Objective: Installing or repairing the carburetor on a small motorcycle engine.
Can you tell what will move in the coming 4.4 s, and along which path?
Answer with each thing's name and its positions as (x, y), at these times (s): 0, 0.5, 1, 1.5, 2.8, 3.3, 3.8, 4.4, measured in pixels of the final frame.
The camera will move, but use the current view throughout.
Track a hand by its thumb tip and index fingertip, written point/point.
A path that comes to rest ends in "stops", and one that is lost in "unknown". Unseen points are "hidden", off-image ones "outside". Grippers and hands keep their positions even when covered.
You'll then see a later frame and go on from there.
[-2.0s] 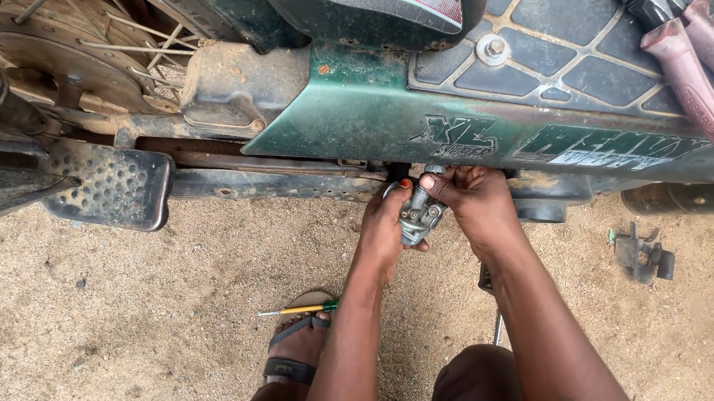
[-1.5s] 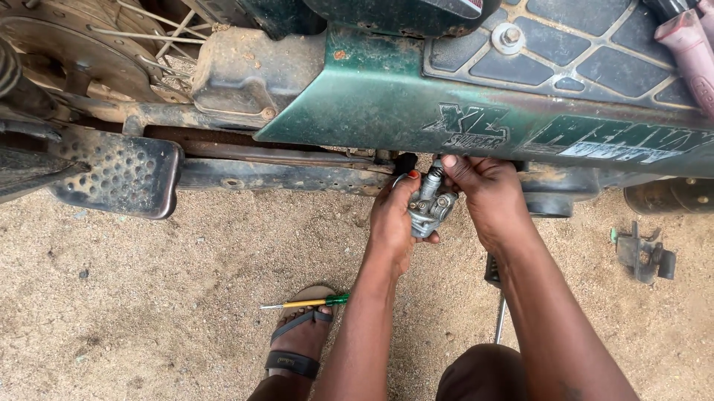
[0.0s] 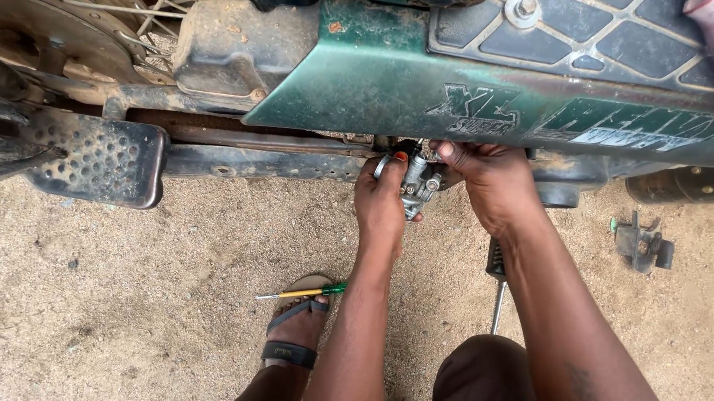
silver metal carburetor: (415, 184) (408, 178) (409, 180) (413, 182) (399, 190) (400, 197) (401, 189) (404, 181)
throttle cable end with cap, spring and slide: (428, 149) (445, 154) (449, 157) (445, 161) (447, 161) (448, 163) (446, 161) (442, 152)
left hand: (401, 159)/(401, 158) (380, 159)/(391, 168) (372, 166)/(392, 173) (378, 169)/(397, 175) (365, 178)/(377, 173) (371, 170)/(389, 168) (369, 164)/(386, 159) (369, 155)/(392, 162)
right hand: (442, 148)/(443, 132) (430, 166)/(435, 141) (432, 166)/(439, 146) (451, 140)/(445, 136) (434, 169)/(440, 145) (437, 172)/(443, 145) (429, 172)/(437, 148) (433, 160)/(439, 143)

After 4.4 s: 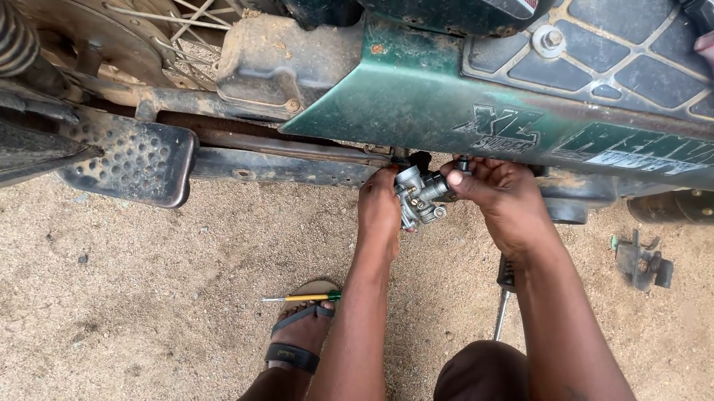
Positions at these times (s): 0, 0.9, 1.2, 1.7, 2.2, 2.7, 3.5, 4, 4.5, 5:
silver metal carburetor: (419, 197) (422, 196) (424, 196) (430, 197) (416, 200) (420, 202) (423, 203) (405, 207) (415, 204) (421, 202)
throttle cable end with cap, spring and slide: (460, 172) (461, 177) (459, 176) (461, 174) (457, 178) (455, 180) (450, 192) (457, 195) (457, 198) (451, 197)
left hand: (388, 170)/(409, 178) (388, 175)/(406, 181) (392, 179)/(409, 183) (417, 199)/(415, 194) (379, 176)/(391, 182) (386, 178)/(404, 186) (406, 179)/(413, 169) (384, 178)/(406, 172) (395, 176)/(413, 171) (399, 176)/(416, 169)
right hand: (451, 179)/(457, 163) (448, 188)/(451, 157) (448, 191)/(451, 167) (451, 187)/(449, 159) (448, 188)/(448, 162) (485, 188)/(481, 170) (463, 204)/(450, 186) (462, 205)/(459, 187) (459, 210)/(452, 189) (461, 211)/(445, 188)

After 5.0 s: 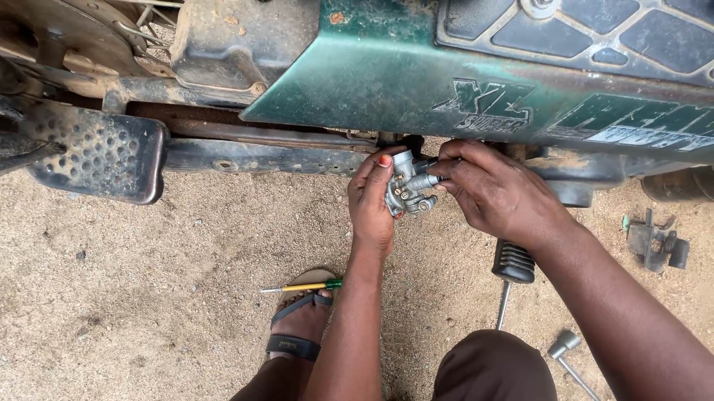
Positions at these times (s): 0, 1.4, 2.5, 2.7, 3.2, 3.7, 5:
left hand: (384, 158)/(403, 150) (388, 154)/(399, 151) (378, 149)/(389, 154) (377, 149)/(390, 153) (379, 151)/(392, 153) (383, 151)/(394, 148) (391, 154)/(404, 161)
right hand: (453, 193)/(434, 169) (451, 178)/(442, 162) (460, 178)/(442, 161) (444, 177)/(440, 159) (440, 186)/(436, 164) (441, 186)/(434, 166) (452, 185)/(438, 169)

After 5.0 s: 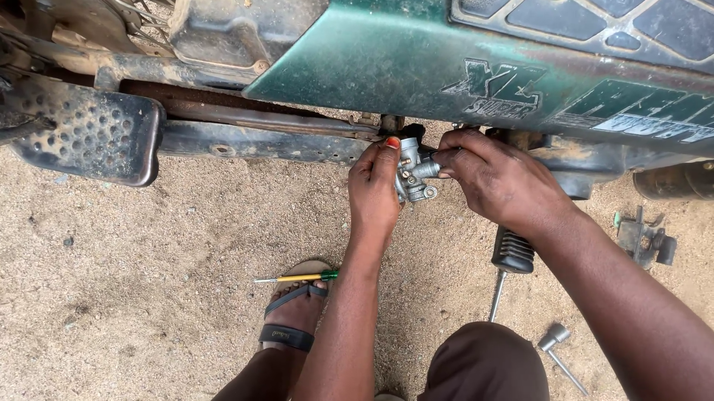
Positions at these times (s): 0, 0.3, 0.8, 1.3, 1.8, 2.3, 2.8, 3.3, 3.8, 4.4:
silver metal carburetor: (414, 172) (411, 165) (409, 166) (430, 164) (437, 168) (446, 165) (425, 157) (426, 159) (430, 164) (433, 165)
throttle cable end with cap, spring and slide: (442, 167) (446, 146) (442, 142) (452, 138) (455, 129) (455, 124) (451, 130) (459, 141) (464, 153) (473, 155)
left hand: (393, 143)/(405, 150) (383, 137)/(396, 144) (387, 135)/(398, 142) (407, 137)/(413, 136) (420, 155)/(422, 141) (430, 151)/(435, 144) (450, 171)/(423, 135) (447, 177)/(423, 139) (450, 177)/(427, 145) (450, 188)/(432, 137)
right hand: (454, 174)/(440, 158) (457, 159)/(452, 127) (462, 126)/(455, 123) (461, 132)/(454, 120) (463, 136)/(459, 115) (457, 129)/(452, 110) (491, 149)/(478, 111) (497, 152)/(470, 118) (470, 167)/(460, 134) (486, 168)/(463, 140)

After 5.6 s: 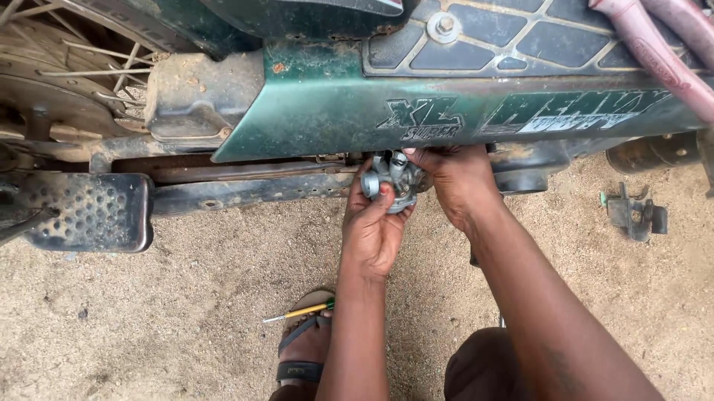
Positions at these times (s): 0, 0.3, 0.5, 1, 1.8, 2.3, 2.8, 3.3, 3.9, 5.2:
silver metal carburetor: (393, 182) (391, 180) (384, 179) (383, 180) (379, 172) stops
throttle cable end with cap, spring and slide: (399, 158) (394, 154) (393, 154) (393, 149) (387, 148) stops
left hand: (386, 184)/(374, 156) (384, 184)/(374, 156) (385, 177)/(370, 155) (386, 175)/(368, 156) (375, 168)/(367, 153) (380, 165)/(367, 150) (384, 164)/(364, 151) (382, 166)/(367, 150) stops
right hand: (406, 149)/(412, 130) (403, 153)/(400, 141) (402, 154)/(397, 144) (391, 165)/(389, 147) (400, 146)/(401, 128) (398, 148)/(400, 130) (385, 155)/(382, 145) (404, 139)/(402, 120) (401, 147)/(403, 128) (396, 147)/(395, 138)

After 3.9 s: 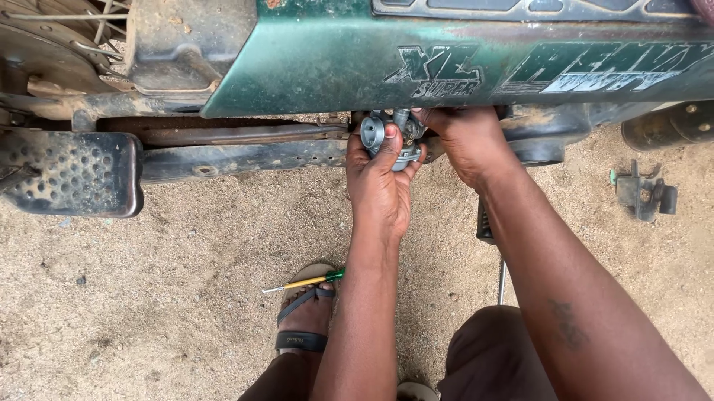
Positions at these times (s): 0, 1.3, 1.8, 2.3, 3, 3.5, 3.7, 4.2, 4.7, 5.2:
right hand: (415, 110)/(418, 90) (409, 112)/(408, 102) (410, 105)/(403, 103) (410, 109)/(403, 103) (403, 113)/(401, 109) (405, 109)/(407, 95) (413, 107)/(414, 90) (413, 107)/(407, 92) (406, 107)/(404, 99) (410, 107)/(404, 99)

